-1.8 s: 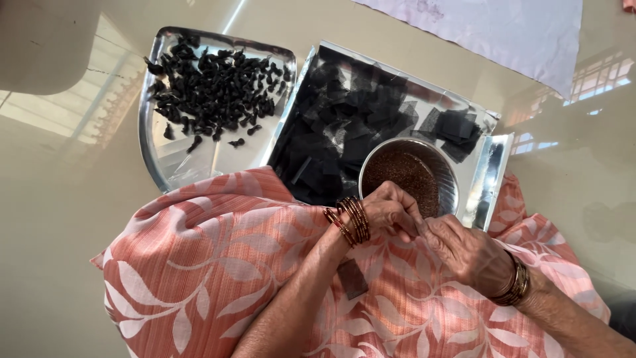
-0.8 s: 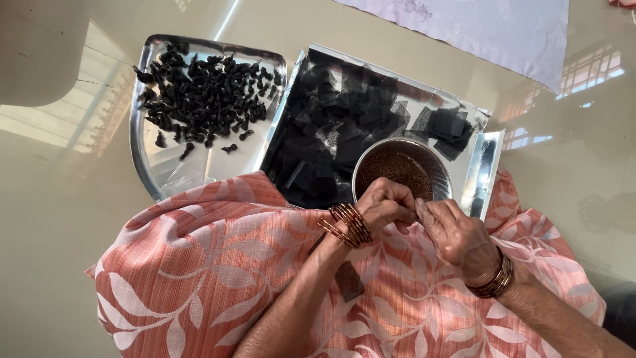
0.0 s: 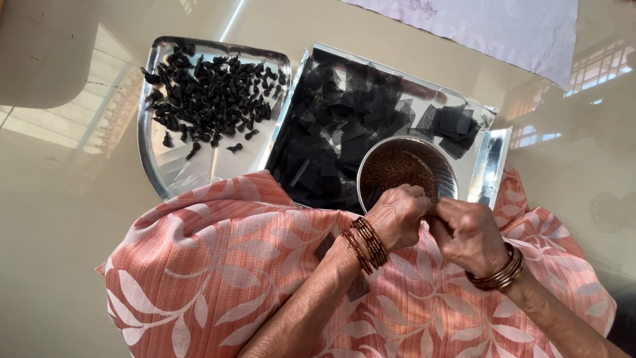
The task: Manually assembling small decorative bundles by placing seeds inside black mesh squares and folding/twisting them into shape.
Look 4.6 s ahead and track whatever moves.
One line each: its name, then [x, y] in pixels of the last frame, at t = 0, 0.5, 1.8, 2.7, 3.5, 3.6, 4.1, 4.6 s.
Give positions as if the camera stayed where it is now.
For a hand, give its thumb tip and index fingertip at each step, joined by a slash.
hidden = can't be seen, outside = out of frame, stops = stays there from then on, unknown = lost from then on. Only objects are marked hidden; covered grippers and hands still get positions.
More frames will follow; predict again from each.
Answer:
black mesh seed bundle: [431, 211] [431, 213] [428, 234] [436, 234] [435, 235] [437, 235] hidden hidden
left hand: [416, 221]/[424, 217] [422, 217]/[421, 220] [413, 238]/[425, 230] [422, 247]/[434, 228] [425, 243]/[434, 243] [427, 247]/[440, 238] [365, 123]/[366, 140] [251, 108]/[248, 108]
right hand: [438, 241]/[440, 233] [435, 222]/[436, 203] [431, 230]/[432, 246] [444, 227]/[442, 241] [436, 236]/[428, 238] [440, 230]/[433, 241] [434, 194]/[428, 188] [334, 158]/[329, 153]

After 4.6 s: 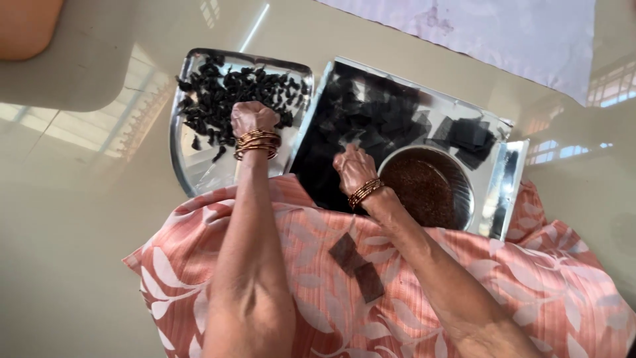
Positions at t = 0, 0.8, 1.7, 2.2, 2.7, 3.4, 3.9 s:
black mesh square: hidden [416, 182] [424, 187] [419, 180] [424, 173] [435, 187] [441, 193]
left hand: [271, 117]/[269, 116] [415, 190]/[406, 170] [413, 186]/[409, 182] [418, 185]/[416, 178] [423, 185]/[419, 178] [420, 183]/[423, 176] [422, 181]/[428, 178]
right hand: [348, 163]/[343, 158] [422, 180]/[423, 178] [439, 185]/[434, 181] [419, 182]/[421, 177] [431, 179]/[427, 181] [464, 189]/[454, 191] [462, 192]/[454, 191]

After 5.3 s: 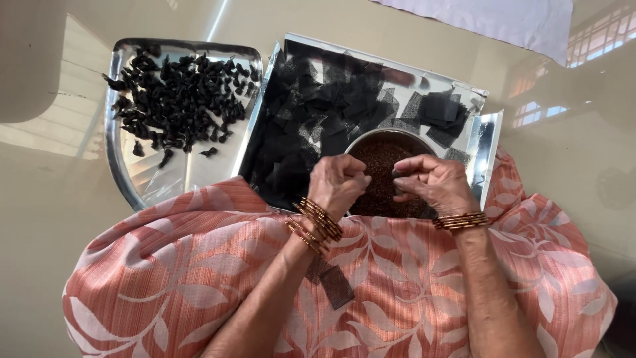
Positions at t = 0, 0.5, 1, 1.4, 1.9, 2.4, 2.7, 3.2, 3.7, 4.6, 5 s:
black mesh square: [399, 179] [403, 187] [403, 184] [393, 183] [380, 181] [367, 179] [393, 174] [391, 182] [372, 178] [386, 189] [388, 192]
left hand: [362, 174]/[360, 167] [391, 184]/[394, 175] [391, 184]/[393, 163] [303, 181]/[297, 155] [294, 178]/[292, 168] [354, 161]/[350, 161] [365, 168]/[361, 172] [379, 185]/[372, 188] [370, 177]/[360, 184] [380, 190]/[391, 182] [380, 193]/[391, 187]
right hand: [398, 180]/[397, 167] [418, 179]/[413, 160] [427, 178]/[420, 168] [486, 173]/[487, 169] [469, 170]/[463, 178] [387, 179]/[377, 181] [421, 182]/[418, 184] [419, 171]/[416, 188] [389, 199]/[390, 192] [405, 176]/[403, 178] [399, 183]/[396, 182]

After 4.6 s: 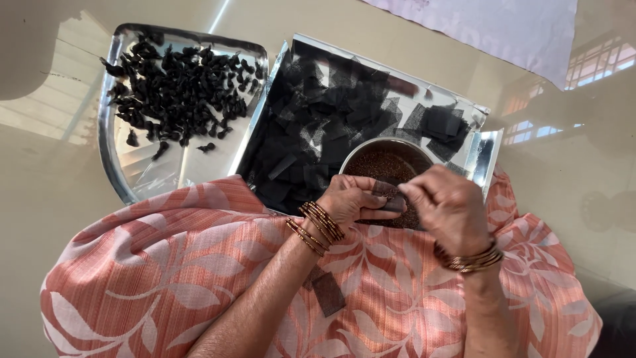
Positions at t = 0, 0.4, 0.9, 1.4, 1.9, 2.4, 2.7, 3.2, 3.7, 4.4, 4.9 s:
left hand: [383, 198]/[394, 191] [383, 201]/[394, 196] [379, 196]/[384, 194] [380, 192]/[378, 193] [375, 189]/[372, 187] [373, 186]/[375, 186] [377, 190]/[378, 190] [379, 189]/[377, 191] [376, 183]/[381, 177] [383, 194]/[383, 189] [382, 182]/[387, 175]
right hand: [408, 185]/[406, 188] [402, 192]/[399, 191] [405, 190]/[404, 191] [395, 195]/[398, 197] [406, 194]/[405, 196] [425, 188]/[416, 196] [400, 184]/[401, 180] [395, 195]/[394, 193] [411, 199]/[402, 187] [383, 203]/[383, 188] [391, 185]/[388, 181]

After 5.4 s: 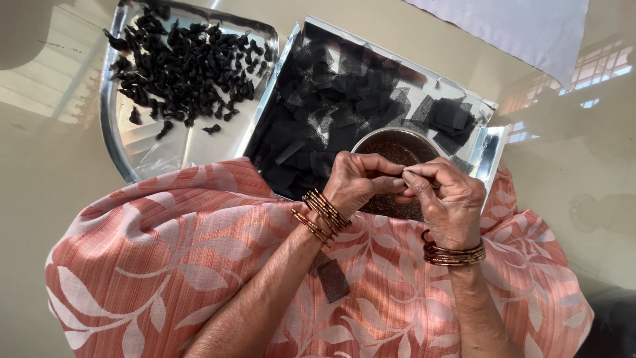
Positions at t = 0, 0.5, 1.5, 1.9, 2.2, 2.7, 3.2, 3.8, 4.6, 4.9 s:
black mesh square: [403, 180] [404, 193] [422, 210] [423, 209] [420, 215] [416, 223] [434, 214] [420, 221] [422, 227] [427, 225]
left hand: [399, 183]/[404, 172] [397, 189]/[397, 186] [416, 215]/[421, 208] [412, 205]/[415, 206] [415, 215]/[418, 213] [407, 219]/[411, 219] [413, 224]/[426, 219] [415, 224]/[416, 226] [420, 231]/[420, 231] [417, 225]/[415, 227]
right hand: [409, 175]/[408, 170] [408, 188]/[407, 186] [433, 208]/[430, 205] [428, 219]/[425, 208] [428, 215]/[428, 214] [438, 239]/[418, 209] [432, 220]/[426, 227] [443, 230]/[430, 214] [439, 232]/[425, 223] [433, 224]/[428, 237]

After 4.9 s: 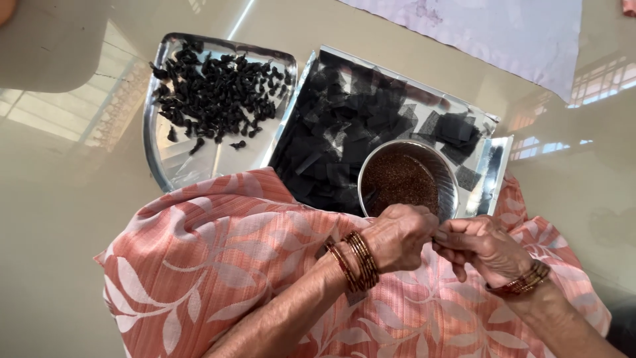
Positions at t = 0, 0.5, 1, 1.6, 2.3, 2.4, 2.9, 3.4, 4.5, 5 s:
black mesh square: hidden hidden hidden [361, 162] [401, 179] [400, 179] [398, 180] [409, 190] [405, 195] [407, 190]
left hand: [426, 235]/[423, 238] [432, 232]/[430, 234] [303, 101]/[311, 103] [305, 104]/[302, 107] [385, 182]/[375, 182] [386, 181]/[380, 176] [386, 182]/[387, 176] [395, 191]/[398, 185] [393, 187]/[392, 187] [389, 183]/[395, 178]
right hand: [441, 236]/[437, 248] [445, 242]/[442, 224] [377, 158]/[375, 158] [366, 155]/[362, 164] [391, 206]/[396, 204] [391, 206]/[392, 197] [423, 177]/[420, 189] [424, 178]/[425, 180] [419, 192]/[416, 193] [428, 194]/[419, 187]

